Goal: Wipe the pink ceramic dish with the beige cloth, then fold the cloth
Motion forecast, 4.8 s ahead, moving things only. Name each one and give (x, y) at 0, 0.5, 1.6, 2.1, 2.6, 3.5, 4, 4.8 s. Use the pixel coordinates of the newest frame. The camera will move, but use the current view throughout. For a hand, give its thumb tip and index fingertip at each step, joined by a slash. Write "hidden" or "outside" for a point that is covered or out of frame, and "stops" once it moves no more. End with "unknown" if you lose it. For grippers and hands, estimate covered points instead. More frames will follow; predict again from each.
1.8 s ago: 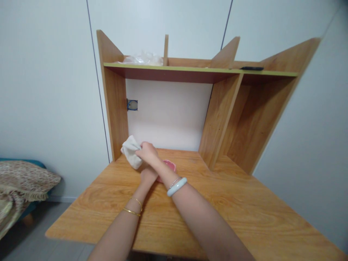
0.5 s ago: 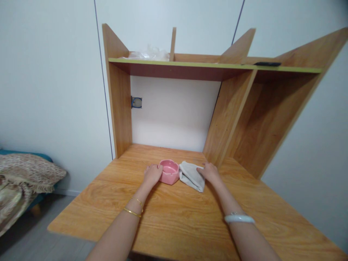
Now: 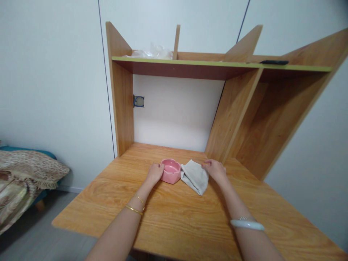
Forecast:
pink ceramic dish: (171, 171) hidden (171, 174) (169, 177) (170, 175) (176, 161) (176, 159) (178, 162)
beige cloth: (195, 177) (197, 171) (196, 177) (191, 189) (190, 190) stops
right hand: (203, 165)/(204, 165) (203, 160)/(205, 163) (182, 156)/(179, 157) (174, 165)/(181, 161) (178, 173)/(182, 163) (182, 165)/(190, 162) (185, 163)/(192, 162) (184, 164)/(195, 163)

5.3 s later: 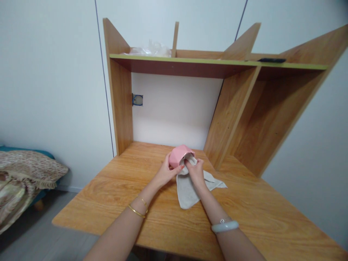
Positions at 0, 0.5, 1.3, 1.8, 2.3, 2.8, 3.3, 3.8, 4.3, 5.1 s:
pink ceramic dish: (179, 156) (175, 161) (179, 159) (175, 159) (178, 157) (174, 161) (178, 158) (175, 159) (178, 158) (178, 157)
left hand: (183, 167)/(175, 152) (178, 167)/(173, 159) (183, 170)/(176, 158) (178, 163)/(172, 154) (181, 166)/(175, 158) (177, 163)/(173, 161) (180, 164)/(174, 154) (175, 161)/(170, 153) (178, 165)/(173, 153) (182, 166)/(170, 150)
right hand: (185, 160)/(195, 160) (183, 162)/(192, 159) (181, 164)/(193, 159) (186, 160)/(193, 157) (180, 163)/(189, 160) (185, 163)/(190, 155) (179, 164)/(187, 158) (184, 162)/(191, 154) (180, 163)/(188, 155) (185, 161)/(193, 155)

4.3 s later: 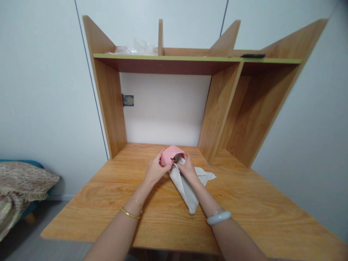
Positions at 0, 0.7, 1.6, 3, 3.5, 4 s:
left hand: (172, 163)/(166, 152) (175, 164)/(164, 148) (170, 159)/(157, 146) (173, 166)/(163, 148) (170, 164)/(161, 146) (175, 163)/(165, 149)

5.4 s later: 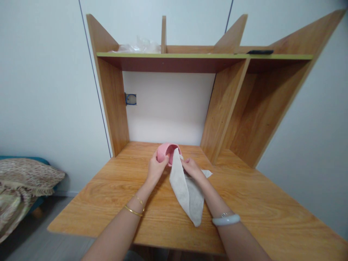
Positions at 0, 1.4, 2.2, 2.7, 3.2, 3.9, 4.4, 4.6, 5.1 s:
pink ceramic dish: (167, 154) (172, 152) (176, 154) (176, 153) (176, 155) (170, 153) (174, 154) stops
left hand: (168, 156)/(165, 150) (175, 160)/(166, 148) (180, 166)/(168, 149) (178, 165)/(171, 152) (178, 166)/(170, 152) (172, 161)/(165, 152) (175, 165)/(168, 152) stops

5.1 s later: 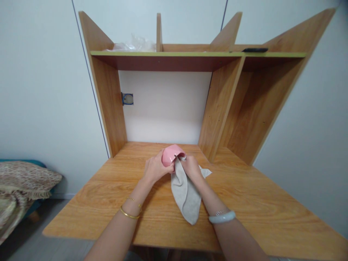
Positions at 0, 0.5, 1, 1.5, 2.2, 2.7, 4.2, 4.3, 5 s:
left hand: (173, 165)/(166, 152) (175, 163)/(164, 144) (176, 166)/(168, 147) (176, 166)/(168, 148) (174, 165)/(166, 149) stops
right hand: (176, 159)/(178, 163) (179, 155)/(179, 162) (173, 163)/(172, 162) (174, 164)/(175, 165) (181, 155)/(186, 149) (174, 162)/(174, 164) (177, 160)/(178, 161) (177, 159)/(179, 161) (182, 156)/(182, 158)

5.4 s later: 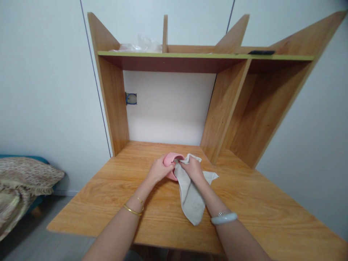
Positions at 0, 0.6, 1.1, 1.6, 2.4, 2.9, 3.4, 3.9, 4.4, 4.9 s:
pink ceramic dish: (172, 162) (175, 154) (172, 160) (177, 155) (176, 156) (173, 162) (176, 157) (175, 158) (175, 160) (177, 155)
left hand: (173, 165)/(172, 158) (178, 161)/(168, 149) (173, 166)/(169, 154) (178, 163)/(172, 153) (179, 164)/(171, 151) (174, 166)/(172, 159) (180, 165)/(171, 152) (180, 168)/(170, 153) (177, 169)/(173, 155) (183, 168)/(174, 153)
right hand: (179, 162)/(182, 163) (183, 158)/(181, 158) (180, 161)/(181, 162) (183, 159)/(181, 158) (183, 159)/(181, 159) (181, 161)/(184, 162) (184, 159)/(183, 161) (178, 166)/(177, 159) (183, 160)/(186, 161) (185, 158)/(186, 158)

